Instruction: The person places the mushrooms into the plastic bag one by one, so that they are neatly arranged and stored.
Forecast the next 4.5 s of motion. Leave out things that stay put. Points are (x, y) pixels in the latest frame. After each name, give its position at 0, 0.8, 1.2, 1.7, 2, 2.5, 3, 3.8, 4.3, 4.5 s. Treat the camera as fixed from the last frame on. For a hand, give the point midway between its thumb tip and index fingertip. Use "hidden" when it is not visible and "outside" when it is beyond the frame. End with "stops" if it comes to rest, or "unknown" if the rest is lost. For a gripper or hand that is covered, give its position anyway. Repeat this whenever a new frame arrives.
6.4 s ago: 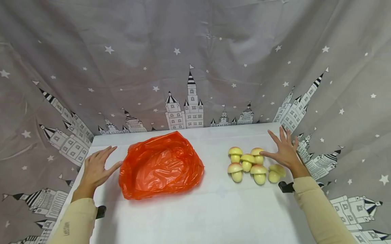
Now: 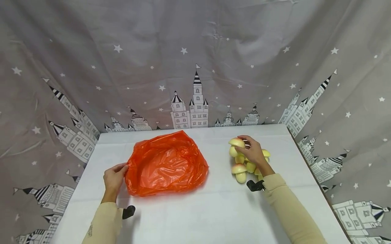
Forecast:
yellow toy mushroom: (236, 146) (214, 143) (203, 141) (189, 143) (182, 143) (171, 147) (162, 153) (156, 157) stops
right hand: (229, 142) (208, 139) (197, 138) (182, 139) (176, 139) (163, 143) (156, 148) (150, 153) stops

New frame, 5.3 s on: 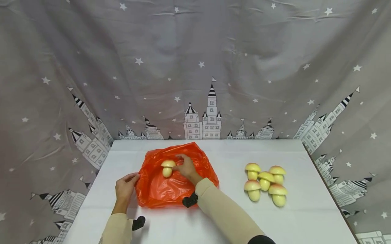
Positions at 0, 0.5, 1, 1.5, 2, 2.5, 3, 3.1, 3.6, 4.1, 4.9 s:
right hand: (167, 161) (178, 160) (199, 161) (217, 160) (234, 160) (247, 157) (260, 156) (262, 156) (268, 161) (268, 165) (269, 168)

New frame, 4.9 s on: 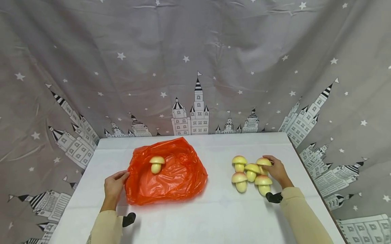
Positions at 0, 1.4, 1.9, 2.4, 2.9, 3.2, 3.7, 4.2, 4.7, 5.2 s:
yellow toy mushroom: (263, 165) (263, 157) (257, 154) (245, 150) (227, 150) (219, 150) (209, 152) (202, 151) (195, 151) (186, 153)
right hand: (255, 161) (256, 152) (250, 149) (238, 147) (221, 145) (213, 146) (202, 147) (195, 147) (189, 146) (179, 148)

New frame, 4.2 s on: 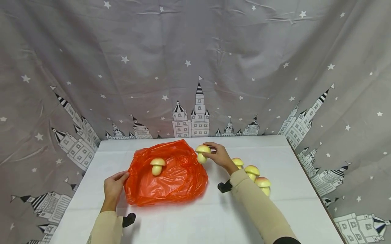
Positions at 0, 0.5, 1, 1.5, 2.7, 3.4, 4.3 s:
yellow toy mushroom: (203, 153) (196, 153) (187, 155) (180, 156) (172, 165) (169, 166) (168, 165)
right hand: (196, 149) (190, 148) (181, 150) (174, 152) (166, 160) (163, 161) (160, 160)

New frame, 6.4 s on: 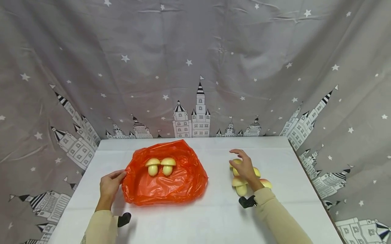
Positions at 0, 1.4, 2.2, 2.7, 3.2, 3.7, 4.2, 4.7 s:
yellow toy mushroom: (236, 167) (237, 166) (235, 165) (230, 162) (220, 161) (211, 160) (202, 159) (194, 159)
right hand: (222, 156) (229, 162) (227, 160) (222, 157) (212, 156) (204, 156) (195, 154) (186, 154)

